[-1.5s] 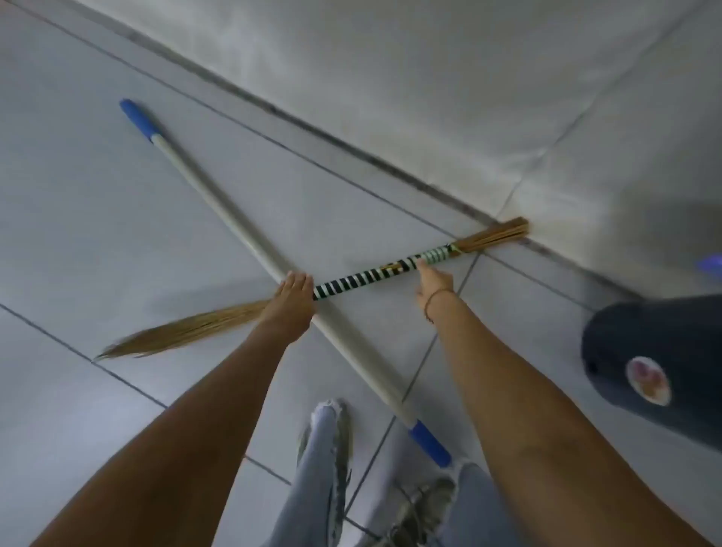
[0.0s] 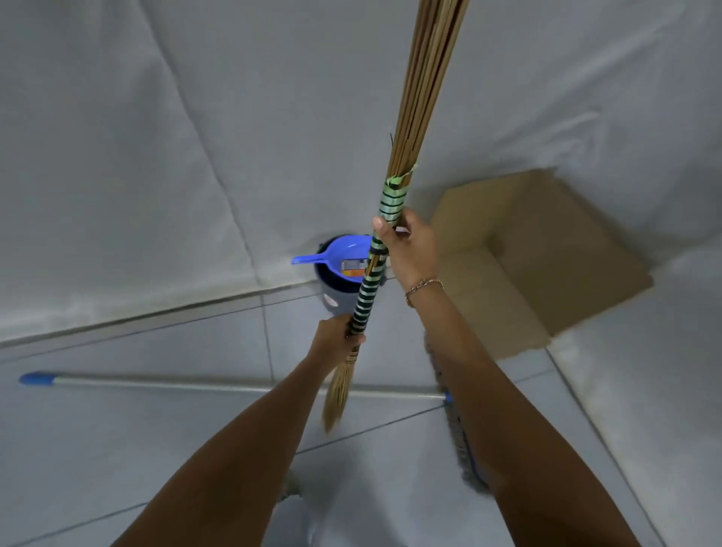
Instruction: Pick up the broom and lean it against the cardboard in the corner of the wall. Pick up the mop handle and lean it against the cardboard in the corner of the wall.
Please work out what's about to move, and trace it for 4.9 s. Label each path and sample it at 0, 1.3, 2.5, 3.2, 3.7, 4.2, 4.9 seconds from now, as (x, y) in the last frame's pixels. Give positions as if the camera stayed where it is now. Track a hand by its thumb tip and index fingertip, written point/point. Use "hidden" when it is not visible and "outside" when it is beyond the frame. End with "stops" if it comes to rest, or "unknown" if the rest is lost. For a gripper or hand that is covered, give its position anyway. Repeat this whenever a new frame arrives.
straw broom with striped handle: (378, 257) (564, 186) (516, 187) (515, 202) stops
left hand: (365, 339)/(357, 335) (571, 243)/(559, 238) (520, 213)/(513, 213) (518, 206)/(507, 203) (496, 282)/(479, 270) (435, 383)/(427, 394) (209, 410)/(215, 401)
right hand: (376, 218)/(379, 217) (646, 134)/(640, 137) (537, 160)/(540, 164) (563, 193)/(560, 201) (576, 286)/(574, 275) (531, 378)/(527, 376) (318, 384)/(322, 393)

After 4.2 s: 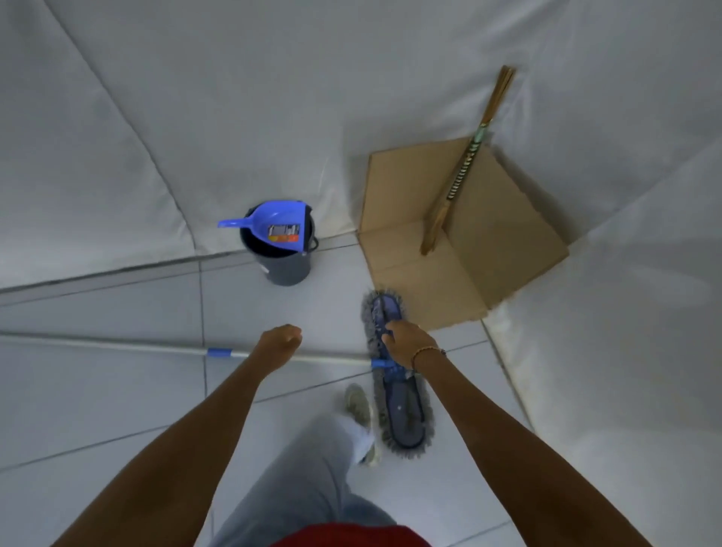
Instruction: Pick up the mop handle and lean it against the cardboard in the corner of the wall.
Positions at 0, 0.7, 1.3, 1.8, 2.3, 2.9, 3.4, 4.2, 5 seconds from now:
blue flat mop with white handle: (220, 353) (220, 353) (220, 348) (235, 351) (217, 287) (283, 219) (395, 217) (434, 167) (445, 136)
left hand: (295, 336)/(291, 347) (69, 353)/(84, 346) (145, 350)/(142, 349) (167, 329)/(173, 335) (117, 222)/(117, 212) (202, 72)/(220, 69) (415, 64)/(427, 65) (471, 37)/(473, 26) (480, 26)/(479, 17)
right hand: (387, 333)/(392, 332) (181, 333)/(189, 342) (214, 341)/(217, 342) (236, 349)/(241, 346) (212, 294)/(218, 294) (253, 242)/(267, 240) (365, 239)/(374, 237) (417, 181)/(425, 179) (437, 139)/(441, 141)

